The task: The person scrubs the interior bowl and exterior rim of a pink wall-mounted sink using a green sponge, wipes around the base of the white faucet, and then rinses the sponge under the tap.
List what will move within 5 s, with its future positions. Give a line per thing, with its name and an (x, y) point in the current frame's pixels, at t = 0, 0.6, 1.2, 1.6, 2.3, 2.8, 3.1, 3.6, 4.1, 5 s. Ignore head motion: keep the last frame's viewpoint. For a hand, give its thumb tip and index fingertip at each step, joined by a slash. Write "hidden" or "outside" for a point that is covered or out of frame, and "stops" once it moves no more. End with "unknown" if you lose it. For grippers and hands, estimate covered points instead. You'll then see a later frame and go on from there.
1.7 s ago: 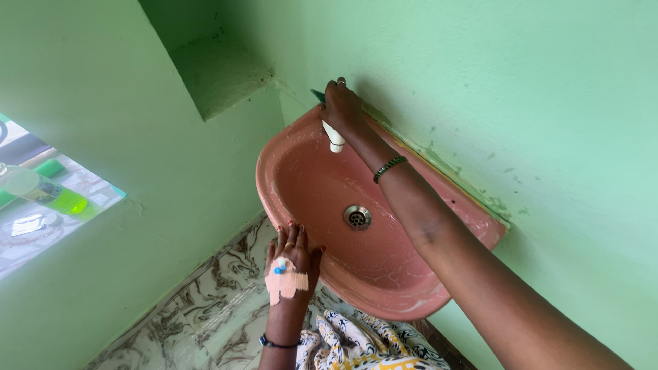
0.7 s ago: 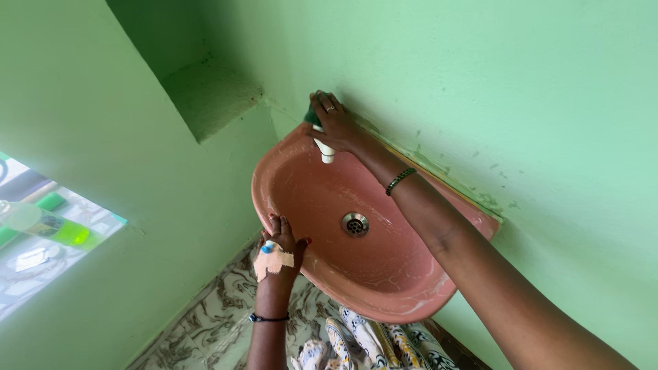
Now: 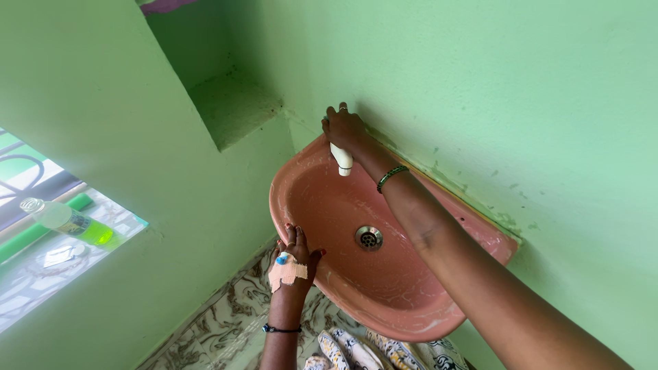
right hand: (324, 123)/(332, 117) (325, 118)/(341, 125) (326, 115)/(336, 120) (331, 114)/(343, 117) (325, 126)/(333, 115) (330, 135)/(333, 121) (332, 113)/(344, 125) (328, 117)/(341, 117) (324, 116)/(341, 117) (326, 129)/(342, 120)

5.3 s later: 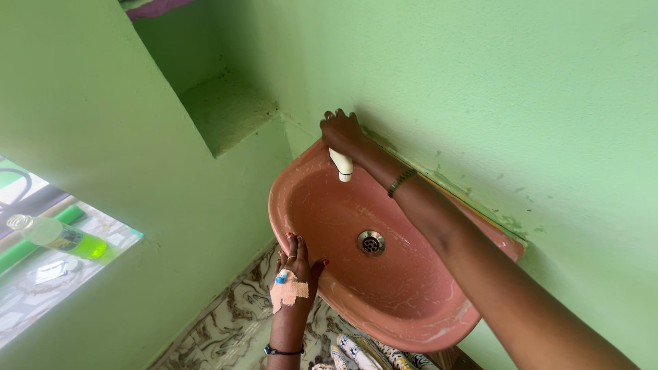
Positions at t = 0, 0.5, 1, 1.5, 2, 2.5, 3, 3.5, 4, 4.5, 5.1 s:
green scouring sponge: (333, 127) (337, 133) (332, 123) (334, 132) (337, 141) (340, 151) (337, 158) (347, 150) (341, 171) (353, 163) (364, 172)
right hand: (328, 147)/(333, 133) (332, 141)/(330, 118) (328, 122)/(335, 119) (330, 119)/(339, 129) (327, 127)/(335, 125) (338, 156)/(356, 129) (337, 168)/(332, 147) (335, 174)/(334, 158) (344, 179)/(342, 154) (335, 161)/(338, 156) (357, 162)/(358, 164)

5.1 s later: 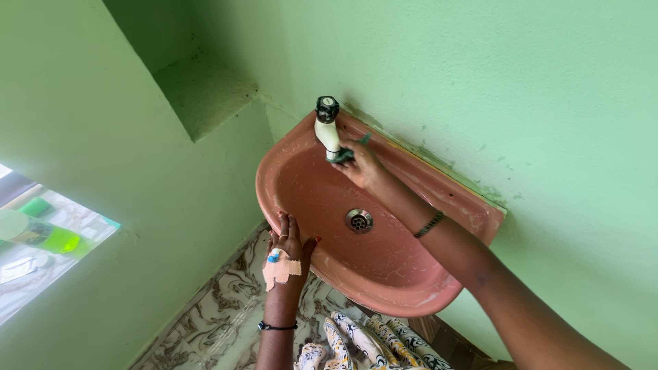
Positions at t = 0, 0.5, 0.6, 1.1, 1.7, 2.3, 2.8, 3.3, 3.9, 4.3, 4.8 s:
green scouring sponge: (347, 153) (348, 159) (347, 160) (334, 156) (341, 148) (338, 152) stops
right hand: (340, 143)/(341, 145) (346, 163)/(344, 156) (345, 167)/(343, 159) (316, 161)/(349, 149) (309, 159)/(319, 167) (310, 164)/(318, 171) (310, 162)/(315, 171) (311, 169)/(318, 175) (307, 166)/(318, 173) (308, 172)/(316, 177) (309, 171)/(313, 180)

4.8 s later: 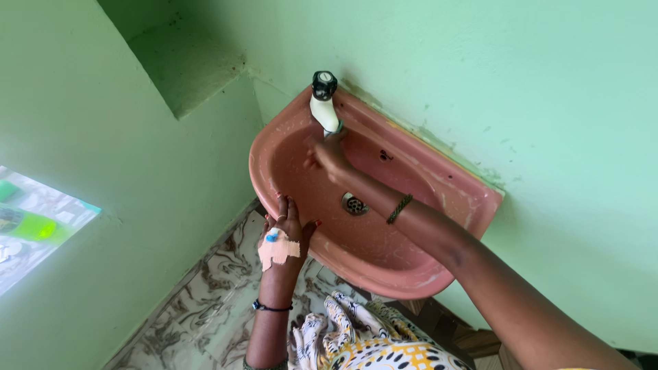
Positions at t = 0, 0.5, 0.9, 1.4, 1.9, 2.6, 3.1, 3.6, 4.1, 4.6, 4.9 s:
green scouring sponge: (335, 131) (334, 129) (341, 141) (352, 147) (353, 142) (331, 159) (328, 152) stops
left hand: (317, 224)/(286, 198) (318, 224)/(287, 193) (313, 224)/(285, 193) (325, 233)/(314, 198) (301, 233)/(306, 195) (266, 169)/(283, 152) (275, 159)/(292, 136) (287, 162)/(301, 135) (303, 147)/(315, 128) (312, 154)/(323, 148) (313, 134)/(323, 136)
right hand: (303, 148)/(307, 158) (315, 135)/(331, 128) (341, 131)/(331, 146) (347, 145)/(346, 147) (346, 144)/(352, 143) (347, 148)/(341, 149) (350, 149)/(337, 146) (352, 150)/(348, 148) (344, 152)/(342, 146) stops

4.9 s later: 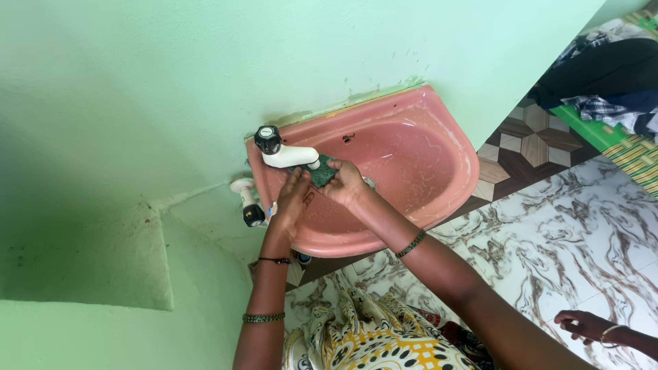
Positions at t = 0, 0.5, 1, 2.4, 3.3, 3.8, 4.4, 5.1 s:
left hand: (305, 176)/(300, 171) (310, 176)/(315, 175) (308, 172)/(312, 167) (297, 182)/(290, 173) (300, 183)/(294, 172) (305, 182)/(296, 167) (310, 186)/(297, 170) (307, 197)/(298, 171)
right hand: (330, 165)/(323, 164) (326, 175)/(325, 180) (326, 172)/(323, 181) (327, 172)/(320, 168) (328, 174)/(321, 172) (327, 172)/(319, 167) (327, 172)/(317, 170) (326, 165)/(317, 163)

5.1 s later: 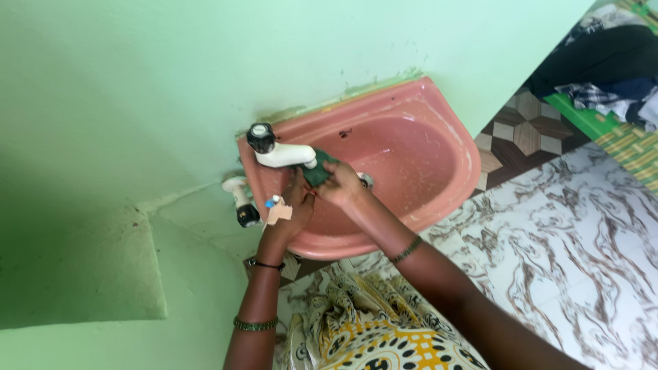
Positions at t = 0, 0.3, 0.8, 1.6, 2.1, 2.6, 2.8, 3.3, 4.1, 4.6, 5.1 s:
right hand: (326, 163)/(316, 162) (331, 168)/(321, 164) (328, 164)/(319, 161) (335, 166)/(323, 163) (334, 165)/(323, 163) (331, 166)/(323, 162) (336, 170)/(325, 167) (328, 169)/(319, 166) (326, 171)/(320, 169) (329, 171)/(321, 168) (330, 176)/(322, 172)

